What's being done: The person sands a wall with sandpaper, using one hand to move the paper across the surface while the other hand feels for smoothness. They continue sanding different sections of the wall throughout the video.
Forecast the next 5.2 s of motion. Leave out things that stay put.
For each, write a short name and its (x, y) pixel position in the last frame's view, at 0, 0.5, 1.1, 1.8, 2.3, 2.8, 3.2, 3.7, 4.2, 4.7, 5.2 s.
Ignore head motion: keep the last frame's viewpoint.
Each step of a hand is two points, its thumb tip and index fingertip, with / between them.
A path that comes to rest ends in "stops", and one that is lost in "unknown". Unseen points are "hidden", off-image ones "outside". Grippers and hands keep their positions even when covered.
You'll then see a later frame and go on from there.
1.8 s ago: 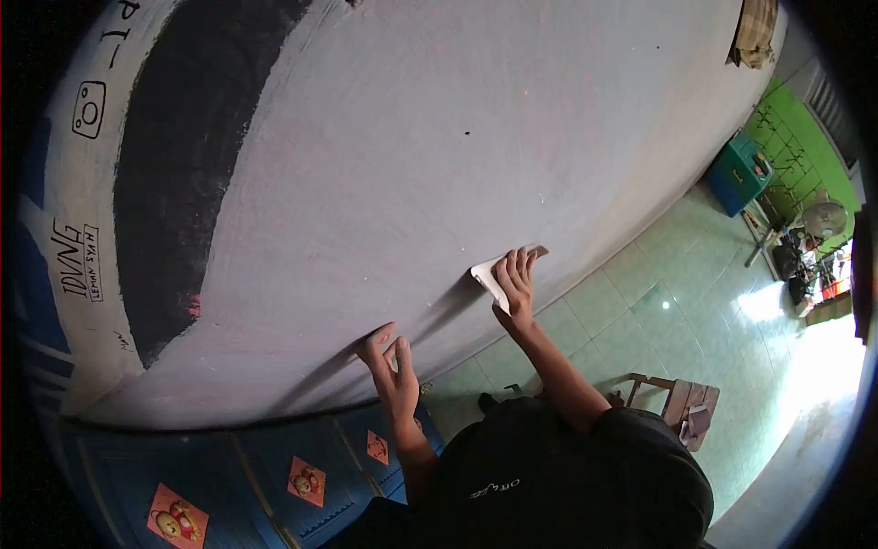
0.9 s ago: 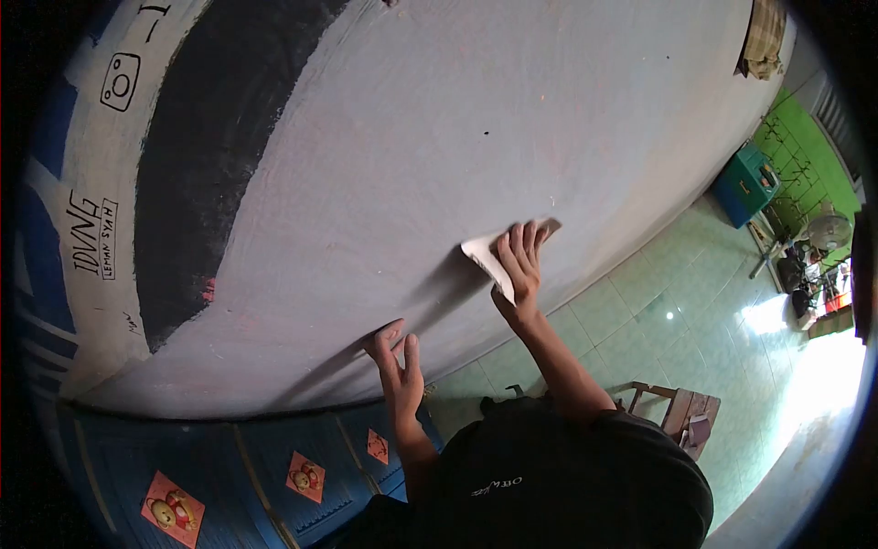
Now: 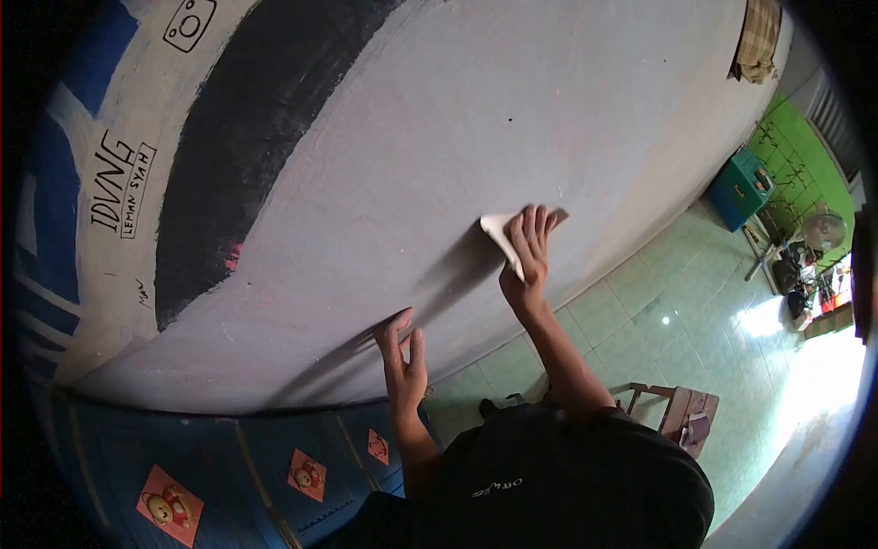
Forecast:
sheet of sandpaper: (513, 233) (499, 225) (418, 183) (409, 300) (361, 335) (320, 360) (300, 367) (290, 355) (287, 359) (288, 359) (307, 357)
left hand: (418, 328)/(412, 311) (411, 331)/(406, 314) (396, 344)/(394, 330) (354, 377)/(352, 362) (342, 392)/(340, 379) (343, 397)/(341, 385) (336, 403)/(332, 389) (331, 412)/(331, 398) stops
right hand: (509, 238)/(514, 211) (505, 235)/(502, 203) (411, 204)/(417, 151) (410, 308)/(403, 282) (358, 343)/(354, 317) (328, 365)/(301, 346) (307, 375)/(278, 354) (301, 379)/(272, 345) (300, 380)/(273, 351) (298, 375)/(269, 350) (318, 373)/(288, 351)

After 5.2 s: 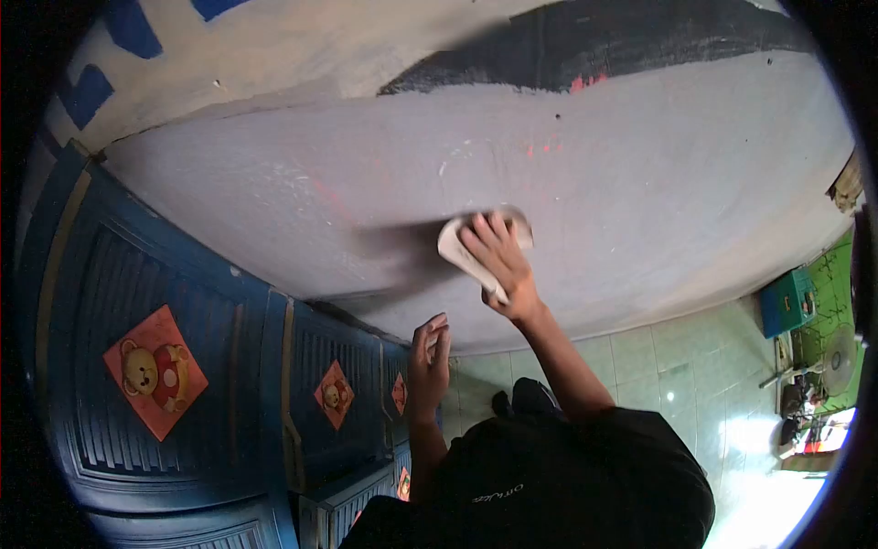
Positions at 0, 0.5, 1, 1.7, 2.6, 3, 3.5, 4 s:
sheet of sandpaper: (476, 247) (478, 217) (451, 301) (413, 281) (491, 261) (491, 277) (487, 274) (484, 266)
left hand: (445, 331)/(443, 316) (451, 306)/(397, 282) (443, 328)/(415, 298) (445, 287)/(422, 277) (520, 256)/(494, 237) (522, 275)/(500, 256) (520, 267)/(495, 246) (514, 259)/(493, 234)
right hand: (468, 272)/(464, 229) (473, 255)/(460, 200) (463, 332)/(447, 313) (610, 263)/(634, 246) (651, 246)/(665, 236) (651, 245)/(678, 230) (657, 249)/(681, 231) (660, 245)/(689, 227)

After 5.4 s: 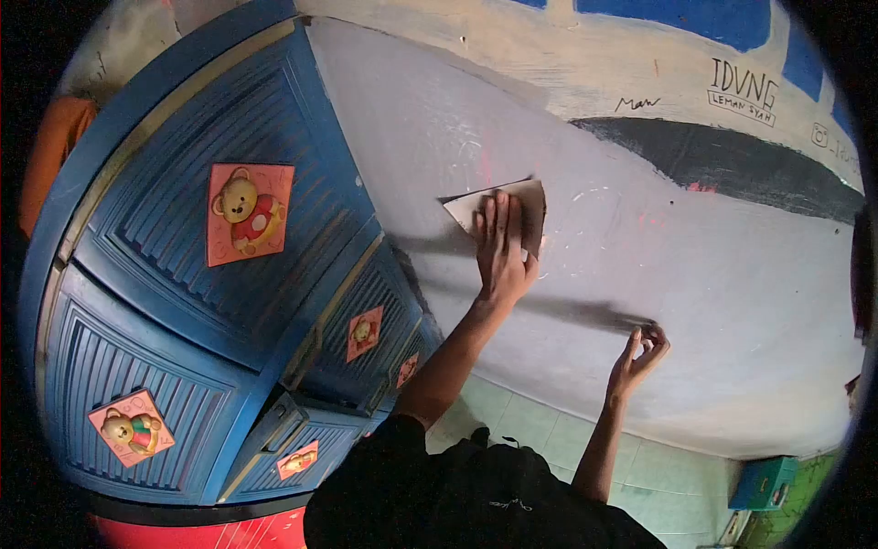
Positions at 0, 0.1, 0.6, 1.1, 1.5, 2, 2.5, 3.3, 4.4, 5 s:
sheet of sandpaper: (499, 211) (487, 187) (468, 140) (469, 146) (471, 146) (473, 144) (474, 146) (506, 206) (737, 241) (768, 279)
left hand: (536, 230)/(509, 192) (529, 206)/(503, 167) (511, 160)/(498, 121) (520, 158)/(500, 121) (522, 157)/(501, 120) (518, 154)/(501, 115) (521, 149)/(501, 109) (537, 201)/(520, 170) (751, 276)/(751, 239) (767, 303)/(776, 273)

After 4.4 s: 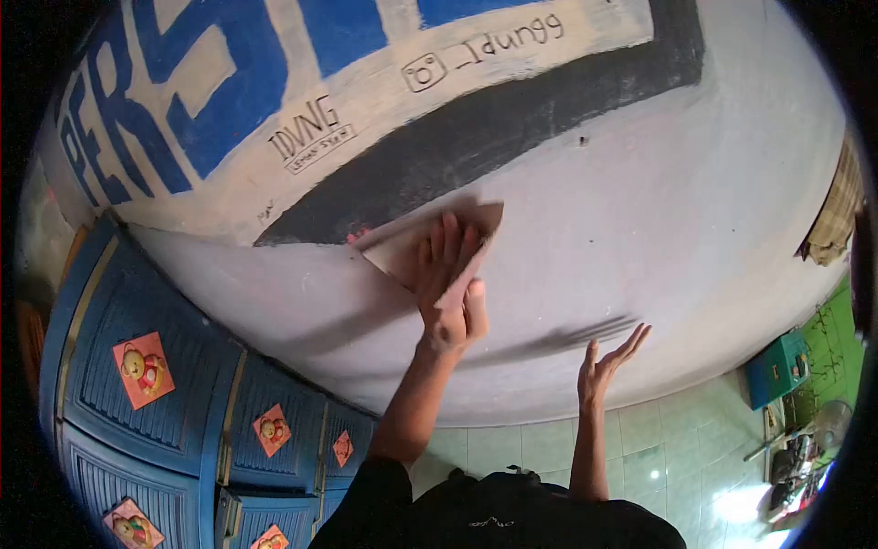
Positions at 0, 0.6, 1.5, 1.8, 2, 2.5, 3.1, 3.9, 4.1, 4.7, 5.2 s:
sheet of sandpaper: (436, 250) (517, 258) (639, 214) (659, 132) (584, 266) (494, 342) (399, 371) (380, 374) (376, 355) (369, 355) (357, 356)
left hand: (474, 274)/(469, 232) (535, 282)/(533, 243) (668, 230)/(655, 194) (699, 169)/(678, 145) (614, 275)/(617, 236) (522, 345)/(508, 317) (419, 364)/(398, 349) (405, 382)/(388, 363) (399, 369)/(385, 347) (388, 366)/(377, 338) (379, 369)/(365, 339)
right hand: (594, 335)/(646, 322) (621, 344)/(662, 324) (635, 349)/(665, 322) (635, 349)/(665, 323) (640, 348)/(665, 322) (636, 347)/(659, 321) (591, 344)/(615, 324) (469, 354)/(475, 347) stops

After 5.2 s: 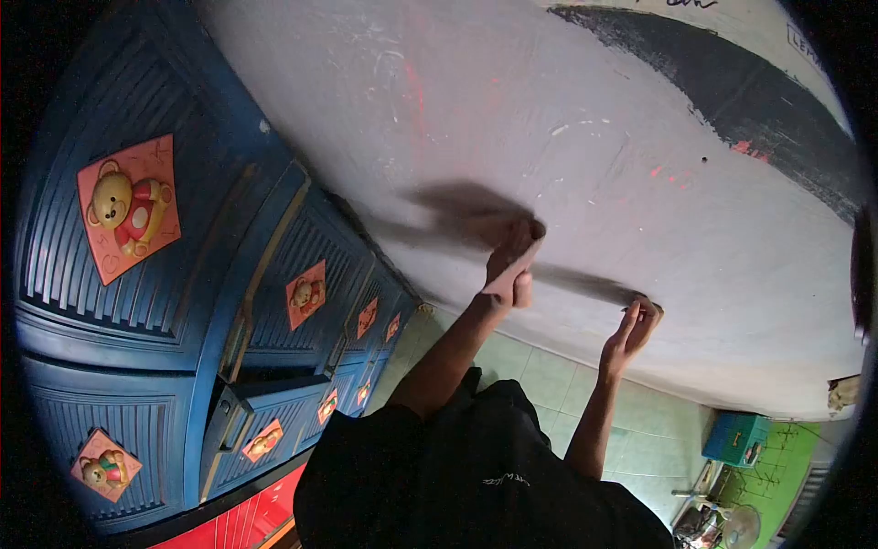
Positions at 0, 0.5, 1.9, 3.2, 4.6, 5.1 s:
sheet of sandpaper: (508, 247) (498, 232) (484, 285) (498, 294) (538, 309) (527, 318)
left hand: (530, 276)/(533, 231) (511, 258)/(512, 230) (481, 279)/(492, 274) (492, 274)/(500, 272) (526, 294)/(539, 292) (518, 307)/(529, 305)
right hand: (635, 302)/(636, 296) (631, 300)/(633, 298) (630, 301)/(633, 298) (686, 335)/(701, 331) unknown

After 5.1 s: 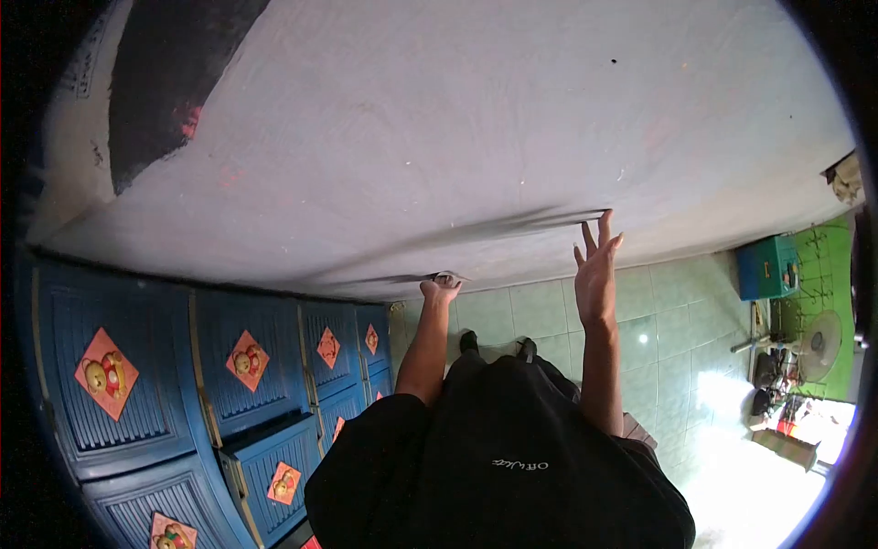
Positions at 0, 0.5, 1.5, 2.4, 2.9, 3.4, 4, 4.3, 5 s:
sheet of sandpaper: (446, 277) (471, 270) (497, 266) (548, 264) (557, 256) (538, 265) (553, 256) (565, 255) (535, 258)
left hand: (430, 273)/(442, 265) (455, 265)/(470, 260) (477, 259)/(495, 262) (532, 253)/(542, 252) (536, 250)/(551, 248) (522, 253)/(535, 252) (535, 252)/(546, 244) (554, 251)/(562, 244) (527, 253)/(537, 245)

